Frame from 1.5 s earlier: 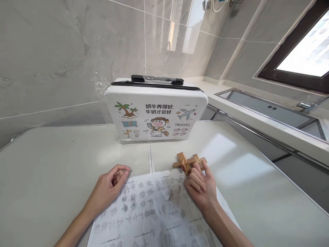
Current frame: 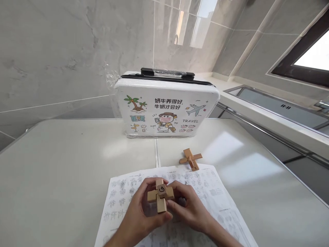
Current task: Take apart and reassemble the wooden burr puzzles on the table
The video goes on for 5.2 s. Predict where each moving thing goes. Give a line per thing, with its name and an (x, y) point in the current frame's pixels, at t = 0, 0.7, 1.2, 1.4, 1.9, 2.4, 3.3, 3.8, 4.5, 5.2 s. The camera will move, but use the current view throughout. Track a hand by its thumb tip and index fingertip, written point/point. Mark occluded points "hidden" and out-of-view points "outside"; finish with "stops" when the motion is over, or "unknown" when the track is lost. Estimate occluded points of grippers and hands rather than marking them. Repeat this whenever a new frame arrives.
light wooden notched puzzle bar: (161, 197) (161, 195) (156, 187) (155, 185) (153, 174) (147, 179) (148, 192) (139, 182) (124, 179) (109, 177)
light wooden puzzle bar with cutout: (159, 195) (158, 192) hidden hidden hidden (155, 185) (154, 190) hidden hidden (116, 175)
light wooden puzzle bar with black mark: (162, 190) (162, 189) (166, 178) (166, 178) (156, 193) (167, 177) (159, 188) (145, 180) (123, 177) (123, 173)
left hand: (174, 215)/(166, 185) (171, 206)/(161, 184) (158, 194)/(156, 174) (159, 193)/(154, 170) (150, 181)/(150, 181) (144, 181)/(142, 189) (159, 199)/(159, 175) (149, 182)/(152, 168) (131, 175)/(127, 172) (152, 195)/(145, 209)
right hand: (162, 204)/(165, 200) (167, 194)/(165, 192) (171, 184)/(168, 183) (172, 184)/(167, 182) (166, 197)/(163, 196) (173, 184)/(174, 184) (164, 194)/(163, 190) (165, 193)/(161, 194) (168, 191)/(163, 193) (169, 186)/(166, 189)

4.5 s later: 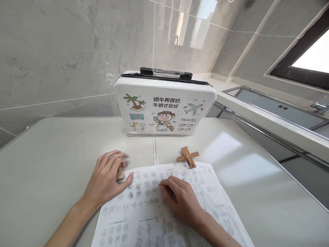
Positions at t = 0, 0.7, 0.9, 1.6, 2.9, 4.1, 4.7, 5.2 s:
light wooden notched puzzle bar: (122, 177) (108, 175) stops
brown wooden slat with C-shaped notch: (189, 159) (189, 159) (189, 159) (189, 159) (188, 158) (160, 192) (163, 195) (163, 187)
brown wooden slat with notched slot: (188, 156) (188, 156) (188, 156) (188, 156) (186, 154) (154, 195) (152, 196) (153, 188)
brown wooden slat with oval slot: (188, 156) (188, 156) (188, 156) (188, 156) (188, 156) (158, 197) (159, 200) (158, 192)
left hand: (129, 172)/(125, 169) (149, 191)/(142, 204) (150, 190)/(142, 202) (150, 189)/(141, 200) (150, 189)/(140, 202) (162, 226)/(159, 175) (161, 234)/(158, 178) (161, 221)/(159, 197)
right hand: (165, 187)/(160, 189) (166, 182)/(163, 186) (166, 179)/(165, 184) (169, 173)/(167, 180) (190, 156)/(184, 161) (166, 191)/(177, 207) (166, 195)/(174, 214) (167, 188)/(171, 209)

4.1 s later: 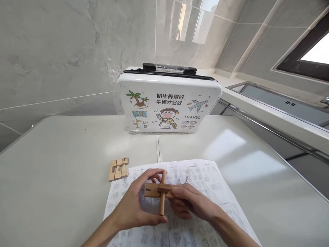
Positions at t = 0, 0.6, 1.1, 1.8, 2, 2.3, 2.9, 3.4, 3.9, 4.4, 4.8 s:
brown wooden slat with C-shaped notch: (164, 189) (166, 192) (166, 184) (164, 195) (156, 174) (137, 166) (135, 168) (132, 167) (127, 168) stops
brown wooden slat with notched slot: (158, 191) (156, 192) (156, 185) (166, 166) (172, 162) (172, 163) (166, 174) (161, 188) (158, 194) (160, 192) (147, 175)
brown wooden slat with oval slot: (163, 193) (163, 197) (163, 189) (171, 172) (178, 167) (178, 168) (173, 176) (168, 191) (174, 200) (180, 196) (175, 179)
left hand: (168, 222)/(163, 172) (166, 230)/(162, 174) (167, 217)/(164, 194) (159, 190)/(164, 195) (150, 178)/(156, 180) (139, 170)/(136, 178) (136, 171)/(133, 180) (137, 172)/(138, 173) (156, 189)/(159, 197) (155, 183)/(156, 195) (146, 180)/(149, 174)
right hand: (171, 188)/(182, 204) (171, 192)/(179, 210) (171, 185)/(176, 205) (176, 173)/(178, 190) (182, 166)/(177, 176) (183, 165)/(174, 175) (178, 173)/(181, 197) (176, 187)/(169, 178) (177, 201)/(169, 182) (178, 187)/(174, 176) (173, 175)/(174, 163)

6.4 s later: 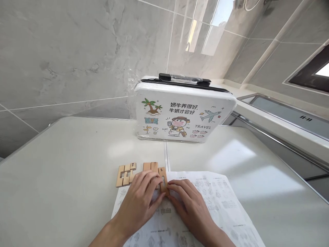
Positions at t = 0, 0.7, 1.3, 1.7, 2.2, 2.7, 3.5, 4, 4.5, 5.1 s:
light wooden notched puzzle bar: (120, 176) (120, 176) (120, 176) (120, 176) (119, 176) (118, 176) (116, 176) (175, 204) (194, 190) (188, 191)
light wooden puzzle bar with cutout: (126, 175) (126, 175) (126, 175) (126, 175) (126, 175) (125, 175) (123, 174) (183, 204) (207, 193) (199, 177)
light wooden puzzle bar with black mark: (133, 172) (133, 172) (133, 172) (133, 172) (132, 172) (132, 173) (130, 171) (193, 202) (215, 189) (205, 179)
brown wooden slat with C-shaped notch: (147, 169) (144, 168) (140, 174) stops
brown wooden slat with notched slot: (154, 170) (152, 168) (148, 173) stops
brown wooden slat with oval slot: (163, 179) (159, 172) stops
left hand: (161, 189)/(164, 183) (159, 184)/(162, 181) (167, 202)/(172, 207) (167, 206)/(174, 209) (148, 179)/(153, 179) (131, 181)/(130, 162) (132, 179)/(128, 161) (192, 219)/(191, 183) (204, 208)/(191, 176) (195, 208)/(186, 178)
right hand: (172, 194)/(166, 188) (174, 197)/(161, 186) (173, 198)/(163, 192) (172, 198)/(163, 197) (173, 198)/(165, 198) (174, 199)/(165, 199) (173, 199)/(164, 199) (186, 190)/(170, 182) (203, 185)/(190, 185) (198, 180)/(195, 182)

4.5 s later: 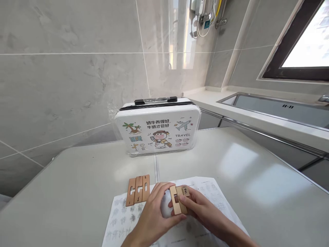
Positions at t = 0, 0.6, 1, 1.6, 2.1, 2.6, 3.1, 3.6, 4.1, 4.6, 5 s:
light wooden puzzle bar with cutout: (181, 200) (182, 186) (180, 187) (180, 189) (180, 189) (180, 189) (180, 189) (180, 189) (180, 189) hidden hidden
light wooden puzzle bar with black mark: (187, 196) (185, 188) (184, 189) (184, 187) (185, 187) (189, 185) (189, 185) (194, 189) (180, 189) (179, 188) (175, 196)
left hand: (187, 217)/(176, 187) (182, 218)/(174, 189) (183, 216)/(173, 189) (184, 215)/(173, 189) (183, 215)/(173, 189) (182, 215)/(173, 189) (182, 214)/(173, 189) (183, 214)/(174, 188) (181, 212)/(171, 186) (182, 214)/(172, 187) (183, 216)/(174, 188)
right hand: (180, 194)/(173, 196) (183, 189)/(182, 192) (184, 191)/(181, 190) (183, 190)/(182, 192) (184, 190)/(183, 192) (187, 186)/(187, 189) (187, 187)/(186, 190) (188, 190)/(187, 194) (188, 188)/(184, 198) (188, 189)/(178, 187) (181, 199)/(181, 195)

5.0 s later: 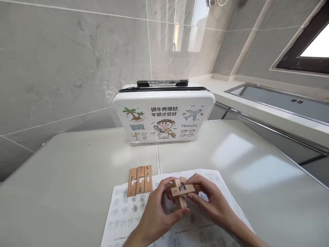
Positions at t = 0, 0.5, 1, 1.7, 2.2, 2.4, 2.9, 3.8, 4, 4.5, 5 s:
light wooden notched puzzle bar: (180, 195) (181, 196) (178, 192) (172, 184) (172, 184) (175, 187) (181, 197) (184, 198) (183, 198) (183, 198) (183, 193)
light wooden puzzle bar with cutout: hidden hidden hidden (191, 178) (183, 181) (188, 185) (186, 192) (184, 196) (185, 195) (186, 198) (185, 192)
light wooden puzzle bar with black mark: (182, 191) (179, 190) (176, 185) (170, 179) (169, 178) (172, 180) (178, 191) (178, 194) (178, 191) (177, 198) (179, 191)
left hand: (190, 210)/(178, 180) (190, 212)/(177, 181) (188, 208)/(174, 179) (181, 193)/(167, 172) (181, 192)/(165, 171) (184, 197)/(169, 174) (190, 212)/(180, 183) (190, 214)/(181, 185) (192, 216)/(181, 184) (188, 218)/(180, 183) (188, 210)/(179, 177)
right hand: (188, 193)/(186, 188) (187, 191)/(182, 187) (188, 187)/(186, 181) (189, 179)/(190, 180) (188, 183)/(180, 180) (188, 185)/(182, 177) (190, 192)/(181, 175) (193, 195)/(186, 180) (189, 191)/(181, 189) (189, 189)/(189, 205) (189, 184)/(189, 198)

